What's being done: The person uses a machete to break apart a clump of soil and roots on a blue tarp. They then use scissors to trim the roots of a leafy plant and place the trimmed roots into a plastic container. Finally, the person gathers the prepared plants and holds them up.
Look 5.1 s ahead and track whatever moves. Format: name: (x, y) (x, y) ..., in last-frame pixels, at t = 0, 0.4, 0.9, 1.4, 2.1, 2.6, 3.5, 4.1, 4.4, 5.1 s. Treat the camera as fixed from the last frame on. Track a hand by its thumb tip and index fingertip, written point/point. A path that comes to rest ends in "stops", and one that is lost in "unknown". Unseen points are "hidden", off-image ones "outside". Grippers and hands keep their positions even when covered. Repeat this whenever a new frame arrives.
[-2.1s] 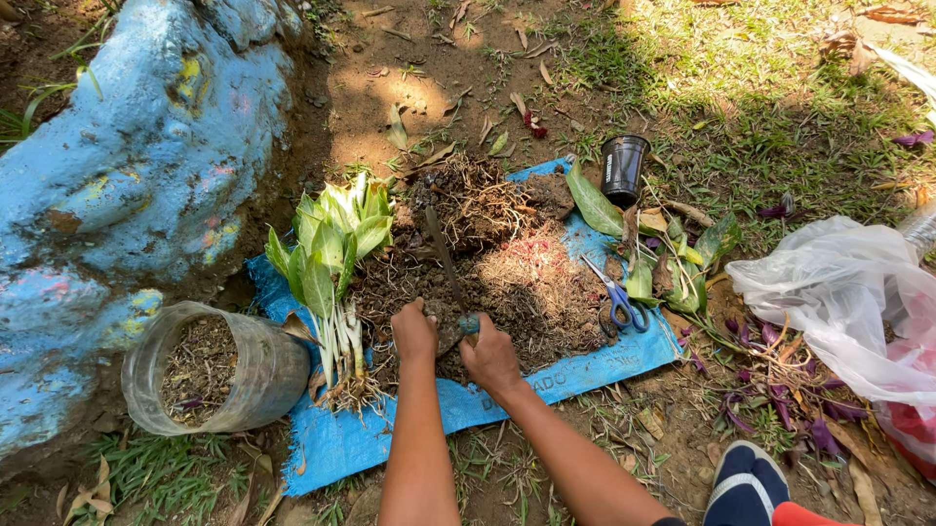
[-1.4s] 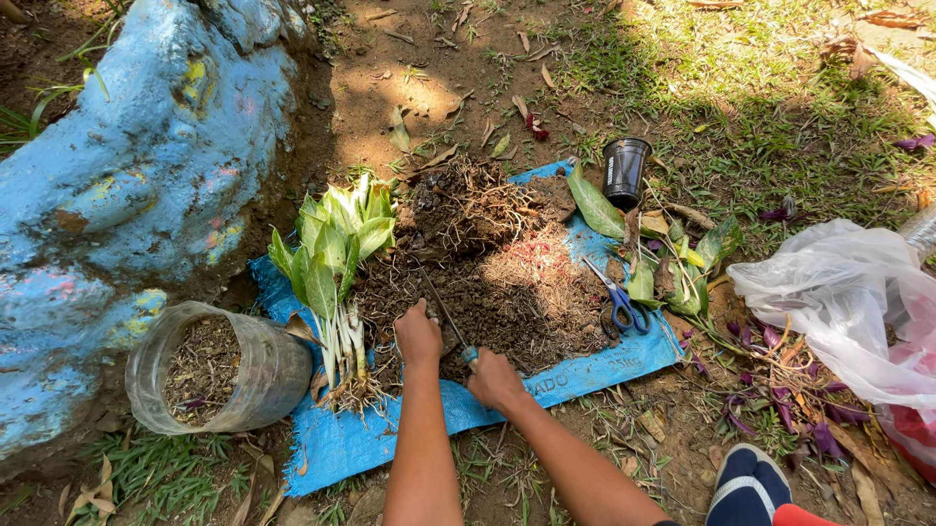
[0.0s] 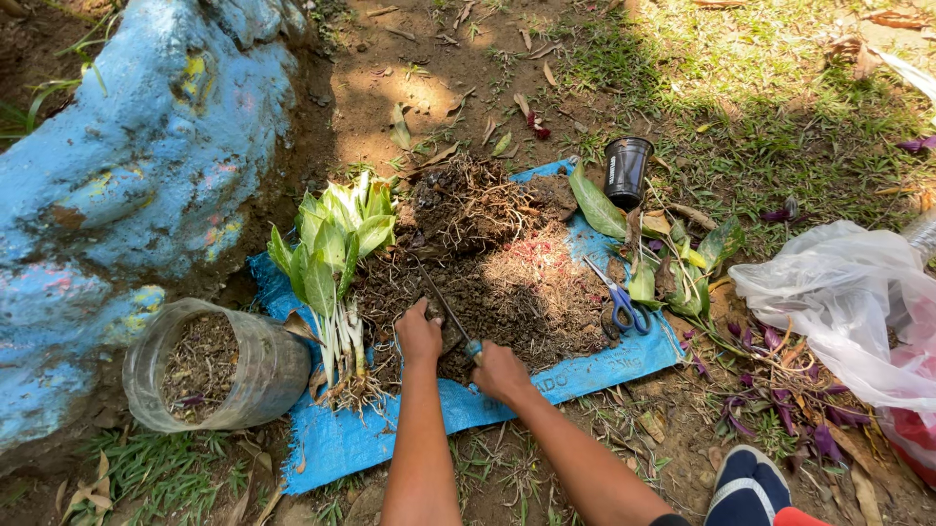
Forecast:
machete with teal handle: (452, 317) (451, 323) (450, 315) (452, 315) (451, 292) (447, 318) (452, 289) (448, 281) (446, 305) (443, 274)
right hand: (482, 367)/(482, 361) (473, 366)/(479, 361) (466, 360)/(473, 350) (464, 358)/(473, 345) (472, 350)/(480, 342) (472, 367)/(478, 355) (467, 348)/(477, 337) (466, 347)/(475, 337) (469, 354)/(475, 347) (462, 346)/(469, 337)

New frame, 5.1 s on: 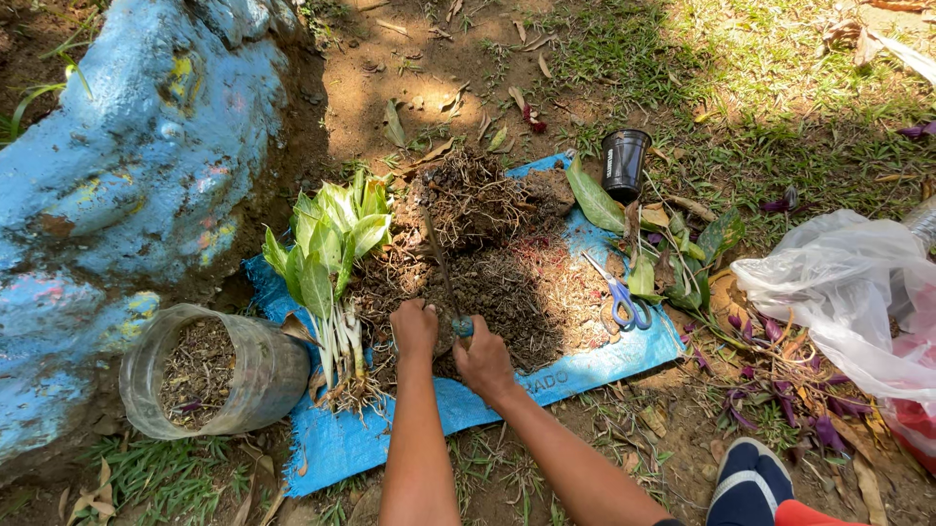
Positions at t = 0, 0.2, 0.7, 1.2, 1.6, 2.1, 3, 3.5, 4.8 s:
machete with teal handle: (442, 272) (443, 312) (449, 322) (450, 322) (445, 269) (453, 307) (454, 285) (449, 272) (450, 296)
left hand: (431, 306)/(425, 307) (430, 307)/(425, 304) (430, 305)/(421, 303) (432, 311)/(424, 302) (434, 314)/(427, 302) (440, 308)/(434, 296) (434, 319)/(435, 301) stops
right hand: (463, 343)/(470, 334) (470, 361)/(476, 356) (471, 362)/(477, 358) (470, 364)/(477, 357) (464, 340)/(472, 331) (479, 359)/(484, 352) (471, 350)/(472, 336) (472, 340)/(479, 326) (482, 354)/(478, 351)

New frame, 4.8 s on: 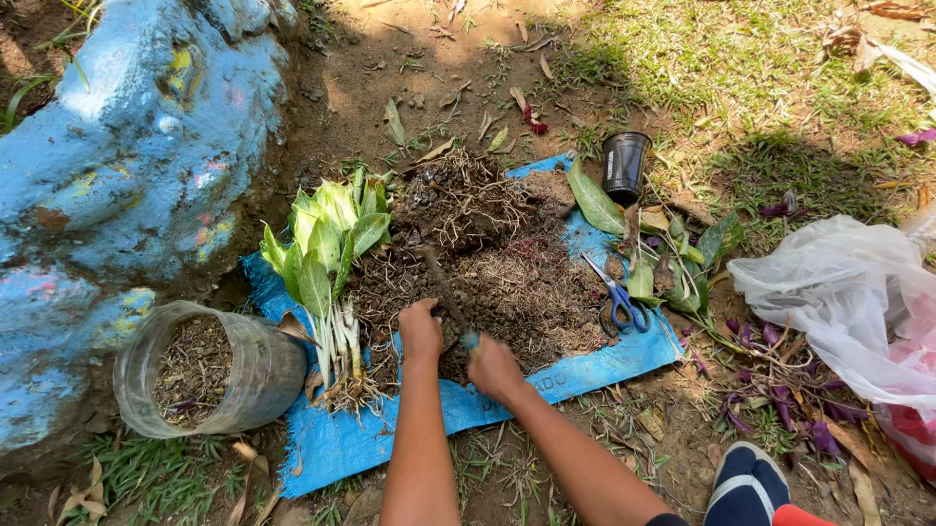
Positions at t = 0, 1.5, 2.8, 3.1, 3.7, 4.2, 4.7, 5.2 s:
machete with teal handle: (448, 297) (455, 306) (447, 284) (446, 302) (445, 303) (451, 268) (449, 275) (444, 278)
right hand: (479, 355)/(475, 352) (476, 365)/(483, 357) (474, 352)/(482, 341) (468, 360)/(474, 354) (475, 363)/(479, 359) (469, 335)/(479, 328) (474, 342)/(479, 330) (474, 341)/(479, 332)

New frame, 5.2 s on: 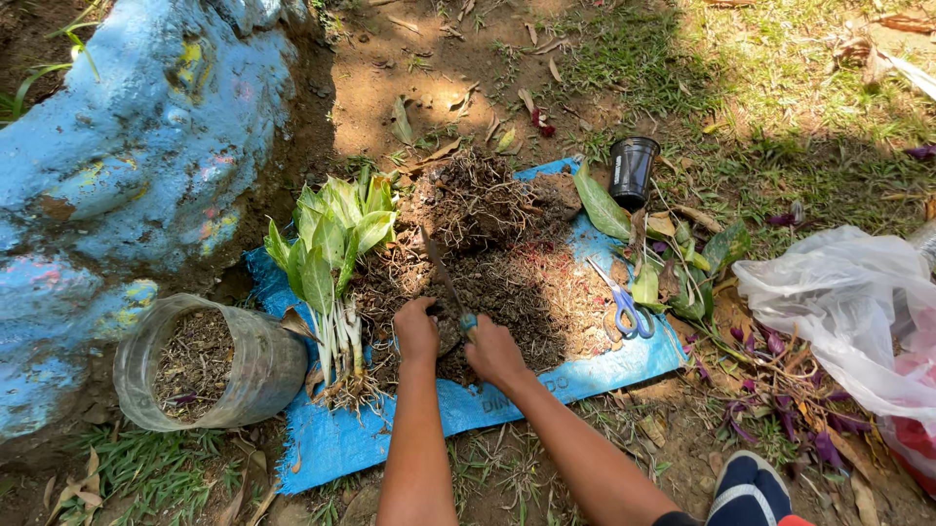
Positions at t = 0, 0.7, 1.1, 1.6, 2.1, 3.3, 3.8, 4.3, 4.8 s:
machete with teal handle: (446, 279) (474, 266) (450, 314) (455, 287) (470, 273) (443, 307) (441, 312) (447, 275) (448, 279)
right hand: (475, 343)/(480, 333) (471, 337)/(480, 330) (478, 363)/(485, 355) (469, 349)/(474, 336) (468, 341)/(475, 334) (468, 364)/(472, 360) (470, 371)/(469, 365) (470, 347)/(476, 336) (476, 351)/(480, 344)

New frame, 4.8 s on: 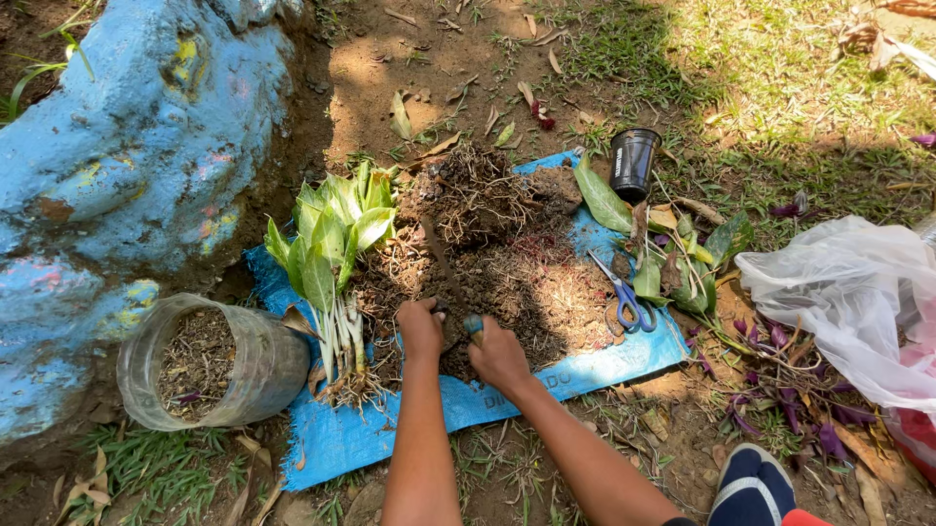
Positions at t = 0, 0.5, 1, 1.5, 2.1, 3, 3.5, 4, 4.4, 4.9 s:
machete with teal handle: (449, 275) (448, 286) (447, 307) (448, 308) (445, 302) (464, 270) (456, 280) (453, 282) (454, 310) (451, 304)
right hand: (478, 346)/(482, 339) (478, 348)/(484, 343) (480, 360)/(481, 360) (476, 361)/(480, 356) (474, 368)/(478, 357) (474, 341)/(482, 337) (476, 349)/(481, 336) (472, 350)/(481, 341) (481, 365)/(487, 350) (481, 364)/(488, 352)

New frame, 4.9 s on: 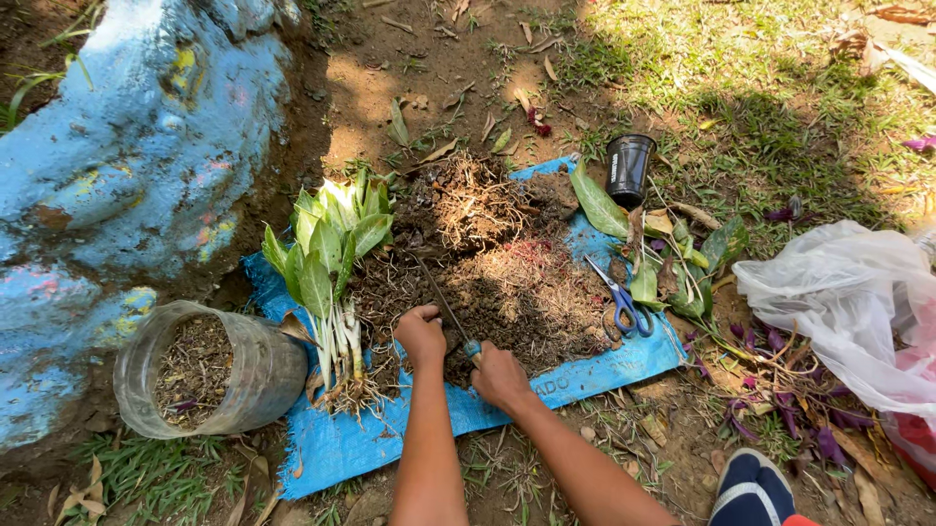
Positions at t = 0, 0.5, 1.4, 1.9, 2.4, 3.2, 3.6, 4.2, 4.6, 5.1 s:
machete with teal handle: (449, 310) (451, 319) (454, 326) (486, 296) (510, 329) (556, 318) (548, 315) (562, 323) (553, 289) (553, 309)
flat gray-brown stone: (449, 339) (449, 339) (449, 339) (424, 322) (426, 332) stops
left hand: (437, 316)/(433, 305) (435, 316)/(432, 306) (434, 313)/(424, 293) (459, 335)/(448, 307) (501, 359)/(466, 311) (526, 296)/(481, 271) (501, 279)/(486, 276) (530, 297)/(515, 269) (501, 312)/(488, 287) (517, 322)/(520, 278)
right hand: (480, 370)/(487, 358) (475, 371)/(481, 359) (481, 380)/(488, 368) (519, 356)/(523, 344) (554, 372)/(534, 341) (561, 359)/(564, 335) (564, 355)/(568, 326) (580, 366)/(579, 336) (570, 340)/(577, 307) (568, 351)/(570, 322)

